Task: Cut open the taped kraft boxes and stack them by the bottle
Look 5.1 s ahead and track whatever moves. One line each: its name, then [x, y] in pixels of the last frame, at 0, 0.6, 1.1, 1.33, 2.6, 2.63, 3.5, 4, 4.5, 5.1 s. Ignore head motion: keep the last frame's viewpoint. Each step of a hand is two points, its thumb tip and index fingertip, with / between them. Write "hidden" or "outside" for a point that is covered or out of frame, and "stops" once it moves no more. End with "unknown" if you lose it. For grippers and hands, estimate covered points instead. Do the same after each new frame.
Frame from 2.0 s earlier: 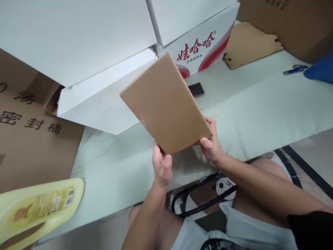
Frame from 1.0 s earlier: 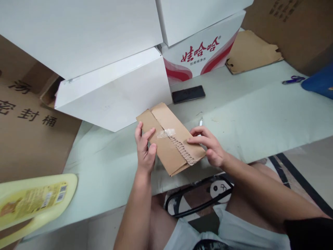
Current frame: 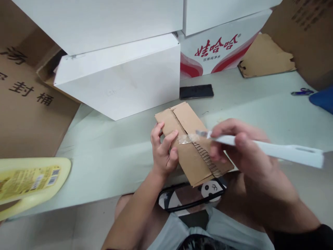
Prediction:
white utility knife: [260, 148] [226, 159] [223, 156] [218, 157] [220, 161] [220, 161] [223, 164] [223, 164] [223, 164] [233, 163]
right hand: [224, 130]/[210, 139] [196, 147]/[197, 146] [193, 146]/[201, 146] [192, 148]/[196, 147] [198, 143]/[195, 145] [198, 144]/[195, 145] [199, 148]/[197, 149] [199, 148]/[195, 150] [198, 148]/[195, 150] [202, 144]/[200, 146]

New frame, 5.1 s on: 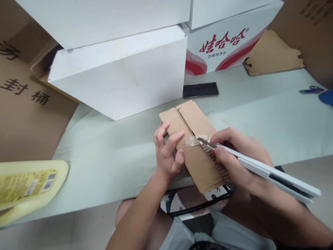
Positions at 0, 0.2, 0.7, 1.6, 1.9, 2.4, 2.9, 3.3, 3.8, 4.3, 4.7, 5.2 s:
white utility knife: [257, 169] [269, 158] [252, 165] [241, 174] [248, 178] [256, 182] [256, 182] [253, 183] [263, 174] [276, 127] [224, 128] [222, 127]
right hand: [214, 146]/[211, 148] [225, 137]/[218, 136] [212, 147]/[211, 149] [212, 150]/[209, 155] [213, 152]/[214, 157] [215, 155]/[217, 160] [214, 155]/[214, 158] [213, 157]/[212, 161] [218, 153]/[217, 155] [247, 110]/[261, 104] [217, 123]/[216, 118] [214, 125]/[212, 120]

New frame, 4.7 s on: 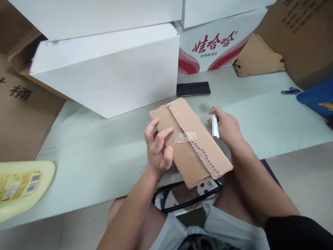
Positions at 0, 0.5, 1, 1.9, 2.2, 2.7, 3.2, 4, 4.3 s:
small taped kraft box: [189, 142] [189, 140] [187, 141] [173, 138] [180, 135] [179, 132] [178, 131] [176, 134] [175, 135]
white utility knife: [215, 125] [213, 125] [207, 126] [214, 114] stops
left hand: [169, 147]/[172, 130] [168, 148]/[172, 130] [166, 149]/[168, 130] [148, 138]/[150, 129] [163, 141]/[163, 133] [154, 132]/[157, 132] [147, 129]/[148, 133] [145, 135]/[140, 130] [146, 134]/[140, 130]
right hand: [209, 121]/[208, 116] [206, 123]/[204, 118] [210, 125]/[201, 116] [195, 128]/[189, 124] [200, 124]/[195, 121] [200, 124]/[195, 119] [201, 123]/[196, 120] [199, 125]/[195, 122] [199, 126]/[195, 122]

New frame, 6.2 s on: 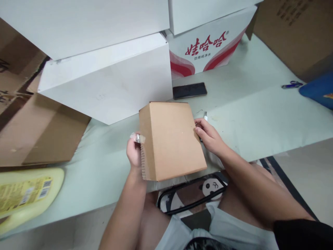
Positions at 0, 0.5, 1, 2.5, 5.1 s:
small taped kraft box: [171, 141] [171, 142] [171, 142] [169, 142] [163, 124]
right hand: [193, 128]/[191, 127] [193, 129]/[190, 127] [193, 128]/[190, 129] [193, 127]/[190, 128] [190, 146]/[190, 127]

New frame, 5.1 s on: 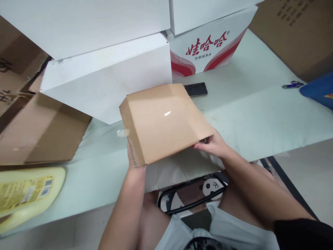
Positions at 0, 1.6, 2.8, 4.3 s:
small taped kraft box: [164, 124] [164, 129] [169, 162] [160, 144]
right hand: [191, 146]/[190, 126] [205, 124]/[210, 122] [211, 133]/[218, 130] [182, 140]/[190, 114]

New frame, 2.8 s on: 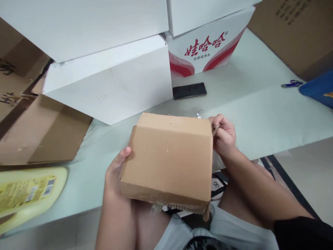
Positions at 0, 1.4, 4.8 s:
small taped kraft box: [168, 161] [159, 144] [164, 137]
left hand: [127, 146]/[142, 145] [114, 138]/[133, 146] [138, 140]/[137, 132]
right hand: [210, 132]/[216, 129] [181, 140]/[189, 114] [192, 129]/[205, 102]

